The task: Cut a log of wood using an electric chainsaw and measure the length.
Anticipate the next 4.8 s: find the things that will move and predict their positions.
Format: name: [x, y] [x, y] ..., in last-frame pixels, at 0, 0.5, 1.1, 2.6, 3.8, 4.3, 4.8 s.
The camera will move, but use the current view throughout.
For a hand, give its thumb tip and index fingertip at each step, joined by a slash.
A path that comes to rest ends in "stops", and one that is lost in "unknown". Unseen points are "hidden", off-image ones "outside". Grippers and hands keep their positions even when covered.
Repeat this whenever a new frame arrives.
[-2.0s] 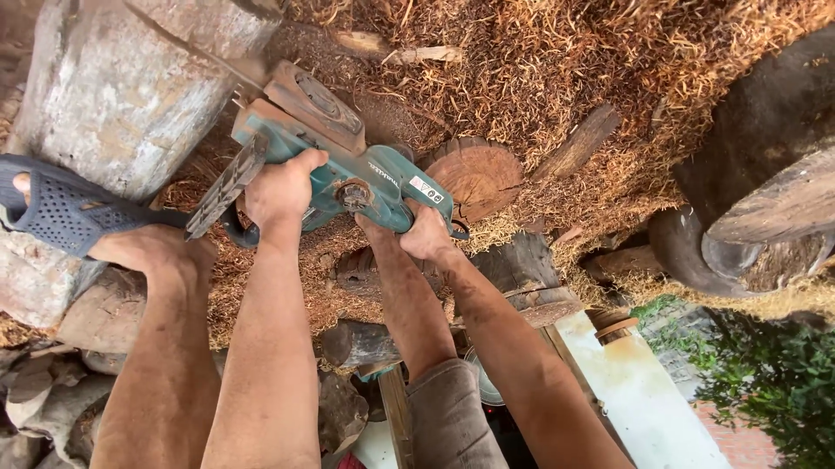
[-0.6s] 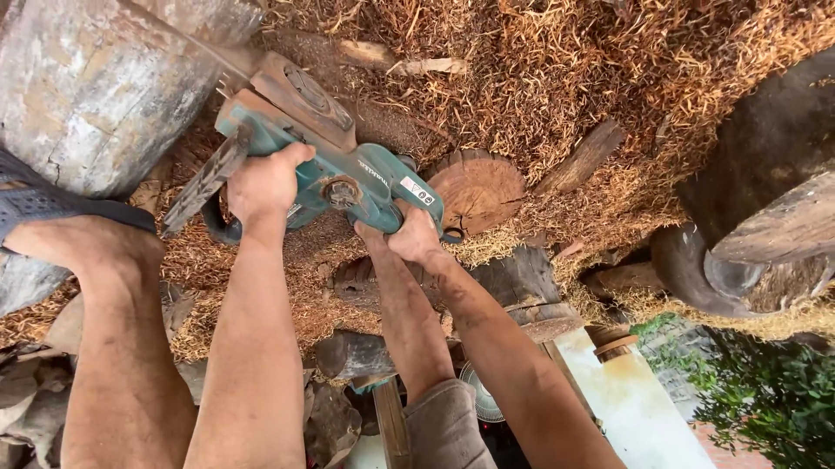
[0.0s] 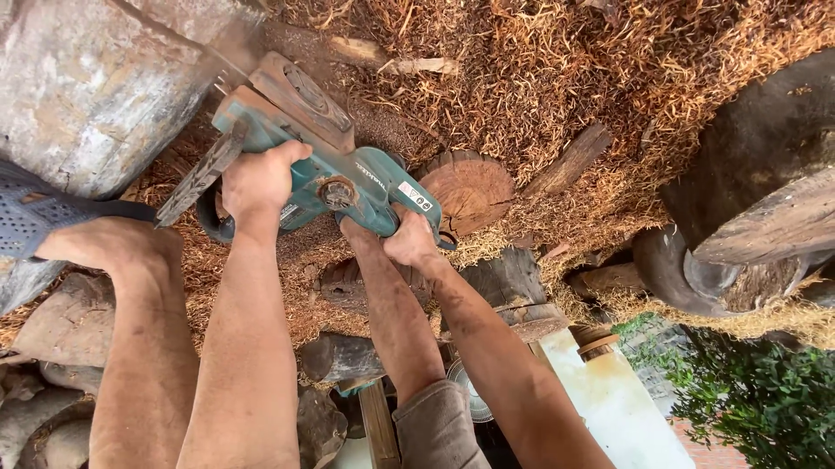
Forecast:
teal electric chainsaw: [311, 154] [313, 154] [290, 148] [289, 127] [287, 124] [285, 126] [398, 106]
left hand: [305, 149]/[272, 161] [306, 146]/[285, 165] [279, 150]/[247, 166] [273, 123]/[247, 140] [272, 115]/[223, 132] [274, 123]/[237, 138] [421, 139]/[384, 132]
right hand: [370, 241]/[378, 211] [382, 242]/[382, 210] [361, 229]/[366, 205] [353, 218]/[360, 195] [350, 220]/[361, 202] [350, 222]/[368, 190] [425, 218]/[432, 195]

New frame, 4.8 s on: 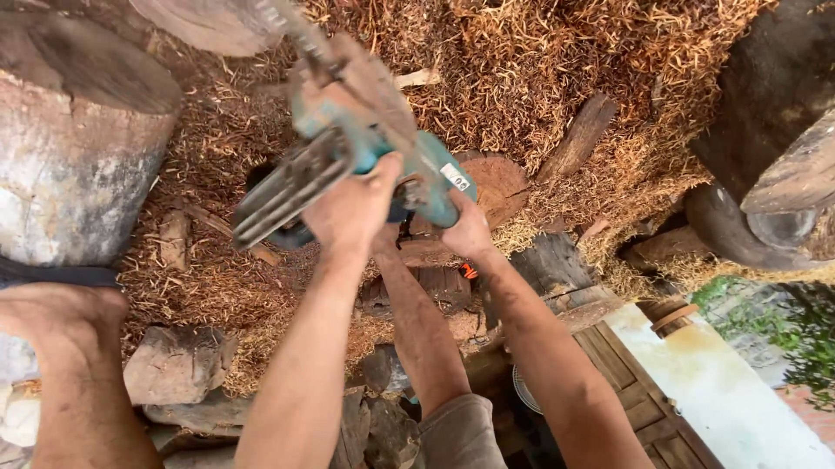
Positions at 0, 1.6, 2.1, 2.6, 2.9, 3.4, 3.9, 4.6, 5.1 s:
teal electric chainsaw: [365, 130] [426, 191] stops
short weathered gray log: [72, 182] [44, 257] [76, 257] [128, 247] [77, 309] [141, 359] [300, 407] outside outside
left hand: [394, 156]/[364, 155] [51, 219]/[12, 206] [156, 282]/[68, 252] [36, 334]/[46, 360] [44, 347]/[26, 359] [59, 350]/[68, 351] [132, 294]/[96, 302] [311, 360]/[251, 334] [444, 404]/[419, 370]

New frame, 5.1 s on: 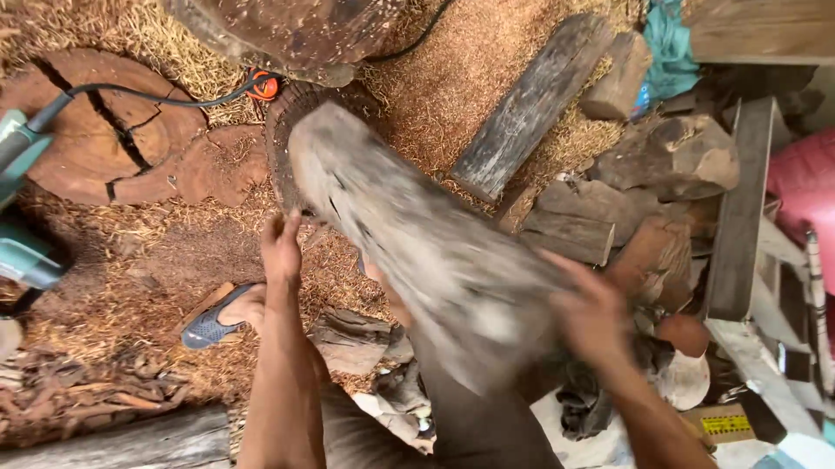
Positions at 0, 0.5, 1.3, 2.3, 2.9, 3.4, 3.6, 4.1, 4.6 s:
short weathered gray log: [424, 248] [426, 219] [386, 224] [279, 261] [338, 258] [355, 257] [354, 254] [312, 237] [309, 252]
left hand: [294, 212]/[280, 214] [398, 302]/[354, 267] [320, 324]/[282, 282] [147, 447]/[172, 388] [288, 439]/[280, 389] [339, 404]/[308, 368] [327, 386]/[301, 356] [246, 285]/[222, 270] [223, 350]/[235, 304]
right hand: [549, 288]/[542, 252] [503, 217]/[479, 175] [485, 231]/[434, 191] [292, 436]/[255, 353] [409, 412]/[380, 330] [442, 390]/[413, 296] [440, 380]/[412, 275] [395, 310]/[367, 194] [407, 338]/[379, 225]

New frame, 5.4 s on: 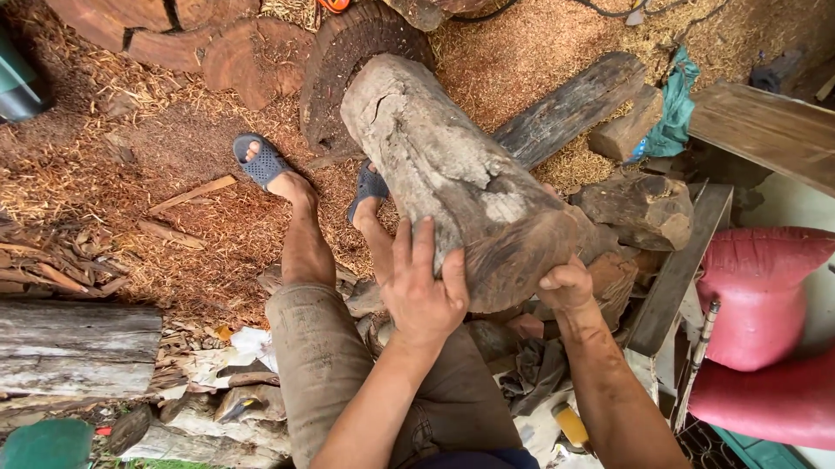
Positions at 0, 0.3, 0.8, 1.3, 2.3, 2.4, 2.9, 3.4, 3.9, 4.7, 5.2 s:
short weathered gray log: [463, 189] [496, 144] [487, 111] [487, 76] [499, 103] [500, 107] [490, 155] [465, 206] [514, 170] [520, 90] [520, 90]
left hand: [455, 245]/[425, 214] [531, 155]/[481, 133] [285, 304]/[280, 310] [328, 308]/[301, 285] unknown
right hand: [552, 281]/[534, 225] [610, 195]/[567, 164] [596, 128]/[556, 104] [590, 93]/[571, 43] [602, 116]/[581, 76] [604, 117]/[582, 78] [582, 195]/[585, 136] [548, 277]/[541, 243] [635, 181]/[623, 167] [345, 308]/[345, 289] [433, 275]/[436, 266]

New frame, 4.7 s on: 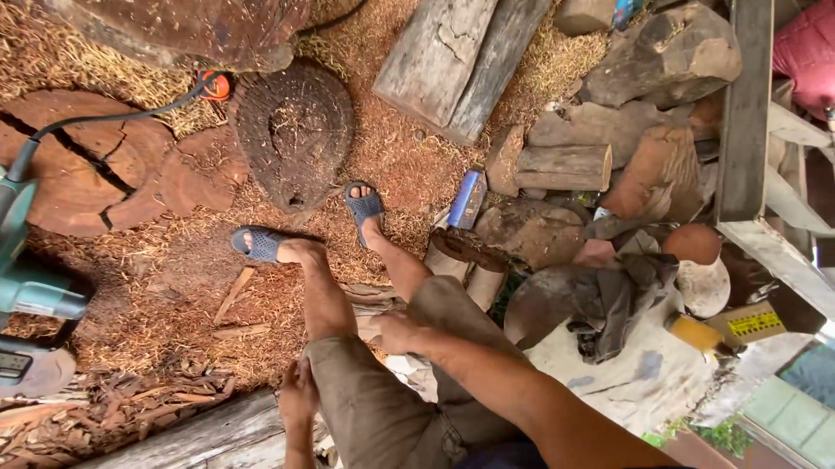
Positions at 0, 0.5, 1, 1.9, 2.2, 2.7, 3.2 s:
left hand: [309, 361]/[291, 362] [346, 338]/[309, 335] [337, 336]/[317, 332] [328, 318]/[315, 307] [290, 320]/[286, 313] [300, 322]/[305, 331] [327, 376]/[330, 367]
right hand: [373, 339]/[369, 321] [439, 269]/[441, 258] [407, 307]/[421, 285] [280, 386]/[274, 378] [280, 304]/[282, 301] [238, 209]/[243, 201] [296, 122]/[294, 109]

